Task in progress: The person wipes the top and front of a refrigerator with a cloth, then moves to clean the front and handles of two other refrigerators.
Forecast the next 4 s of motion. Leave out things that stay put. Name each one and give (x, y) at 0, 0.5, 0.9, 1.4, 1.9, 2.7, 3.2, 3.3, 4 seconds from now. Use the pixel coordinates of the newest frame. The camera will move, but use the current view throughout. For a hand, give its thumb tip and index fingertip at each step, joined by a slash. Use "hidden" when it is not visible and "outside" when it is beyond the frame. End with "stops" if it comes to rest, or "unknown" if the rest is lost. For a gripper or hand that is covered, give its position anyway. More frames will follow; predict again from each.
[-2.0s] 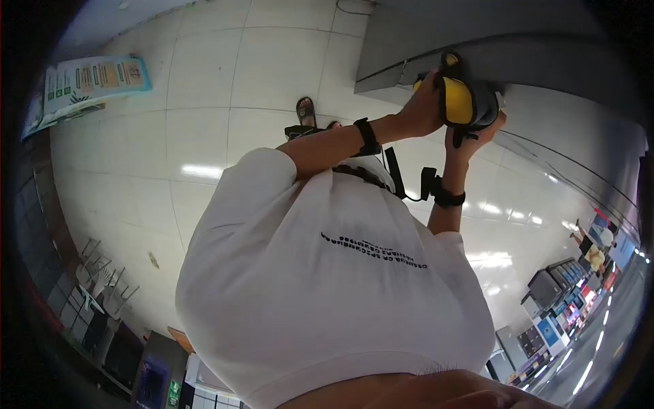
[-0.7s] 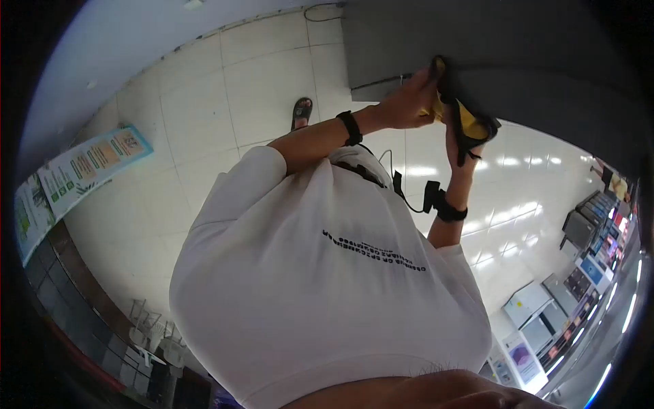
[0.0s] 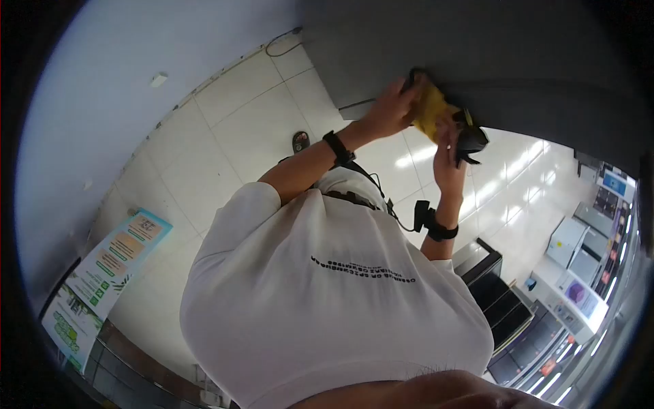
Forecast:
yellow and gray cleaning cloth: (440, 115) (467, 100) (452, 81) (439, 19) (391, 25) (423, 33) outside hidden hidden
left hand: (414, 109)/(423, 78) (446, 93)/(462, 65) (435, 75)/(441, 39) (416, 23)/outside (382, 19)/outside (413, 24)/(417, 1) unknown
right hand: (440, 131)/(446, 116) (451, 125)/(470, 103) (439, 121)/(468, 96) (435, 49)/(449, 24) (383, 53)/(404, 29) (413, 67)/(443, 52) outside outside unknown

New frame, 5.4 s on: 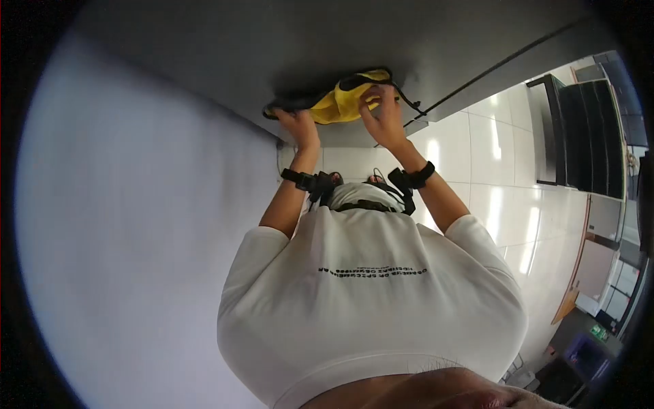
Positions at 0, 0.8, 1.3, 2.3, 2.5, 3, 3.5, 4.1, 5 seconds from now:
yellow and gray cleaning cloth: (335, 101) (351, 119) (407, 129) (406, 120) (412, 118) (403, 132) (404, 137) stops
left hand: (300, 99)/(287, 93) (324, 105)/(314, 89) (380, 143)/(381, 133) (393, 125)/(394, 119) (399, 119)/(399, 109) (391, 137)/(390, 132) (390, 144)/(392, 136) (394, 147)/(396, 136) (399, 148)/(399, 137)
right hand: (364, 103)/(374, 84) (371, 131)/(376, 116) (424, 140)/(439, 129) (407, 132)/(410, 115) (410, 130)/(412, 111) (409, 132)/(409, 125) (412, 139)/(405, 133) (403, 137)/(400, 130) (403, 143)/(400, 135)

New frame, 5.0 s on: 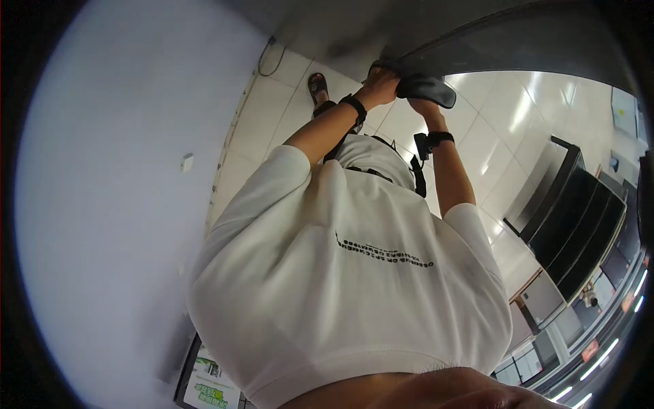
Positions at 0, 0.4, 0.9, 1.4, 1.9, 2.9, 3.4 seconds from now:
yellow and gray cleaning cloth: (411, 87) (409, 79) (424, 79) (453, 39) outside (430, 32) (442, 60)
left hand: (395, 88)/(403, 78) (395, 77)/(398, 71) (411, 72)/(418, 59) (419, 11)/outside outside outside (414, 39)/(418, 37)
right hand: (403, 87)/(405, 77) (403, 79)/(407, 65) (413, 87)/(416, 74) (454, 64)/(465, 51) (468, 41)/(477, 35) (464, 73)/(494, 68) (453, 70)/(472, 68)

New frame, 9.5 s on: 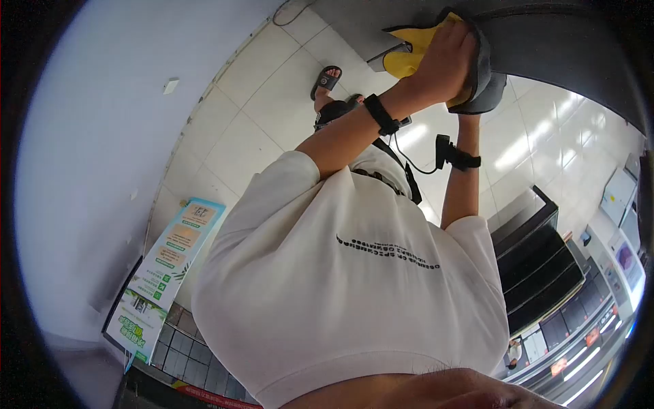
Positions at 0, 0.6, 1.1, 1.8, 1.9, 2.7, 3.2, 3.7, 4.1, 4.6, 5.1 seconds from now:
yellow and gray cleaning cloth: (472, 72) (452, 73) (481, 73) (474, 75) (466, 70) (462, 74) (459, 84) (448, 74) (481, 85) (451, 77) (468, 80)
left hand: (470, 64)/(475, 41) (464, 72)/(470, 47) (486, 78)/(491, 46) (478, 70)/(492, 14) (475, 72)/(483, 25) (475, 72)/(481, 42) (448, 72)/(453, 65) (459, 69)/(460, 62) (479, 73)/(488, 49) (449, 68)/(454, 58) (462, 52)/(452, 48)
right hand: (455, 69)/(476, 56) (444, 73)/(460, 60) (471, 78)/(485, 64) (463, 76)/(487, 61) (461, 78)/(485, 64) (455, 83)/(475, 67) (459, 95)/(466, 77) (437, 82)/(440, 64) (469, 98)/(485, 76) (444, 87)/(453, 70) (477, 71)/(489, 60)

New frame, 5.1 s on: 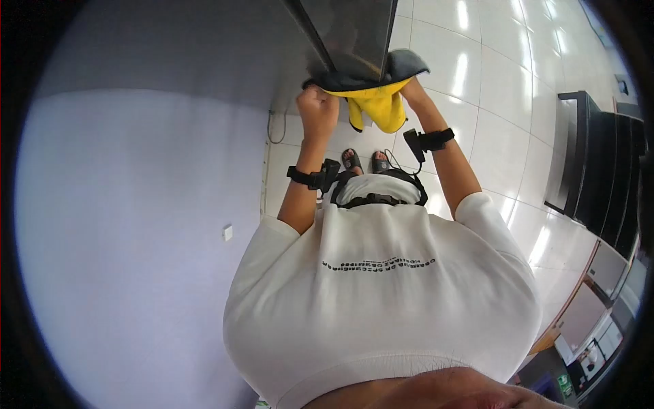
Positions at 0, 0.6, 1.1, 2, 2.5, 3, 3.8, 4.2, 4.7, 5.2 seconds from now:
yellow and gray cleaning cloth: (372, 90) (399, 99) (371, 105) (386, 56) outside (340, 49) outside outside outside outside
left hand: (336, 84)/(330, 88) (365, 110)/(359, 104) (360, 119)/(361, 119) (392, 81)/(375, 74) (401, 44)/(375, 38) (342, 81)/(331, 81) (345, 3)/outside outside (361, 0)/outside (345, 18)/(336, 8)
right hand: (378, 73)/(377, 56) (403, 12)/outside (377, 61)/(367, 65) (391, 1)/(368, 12) outside (337, 36)/(330, 25) outside outside outside outside

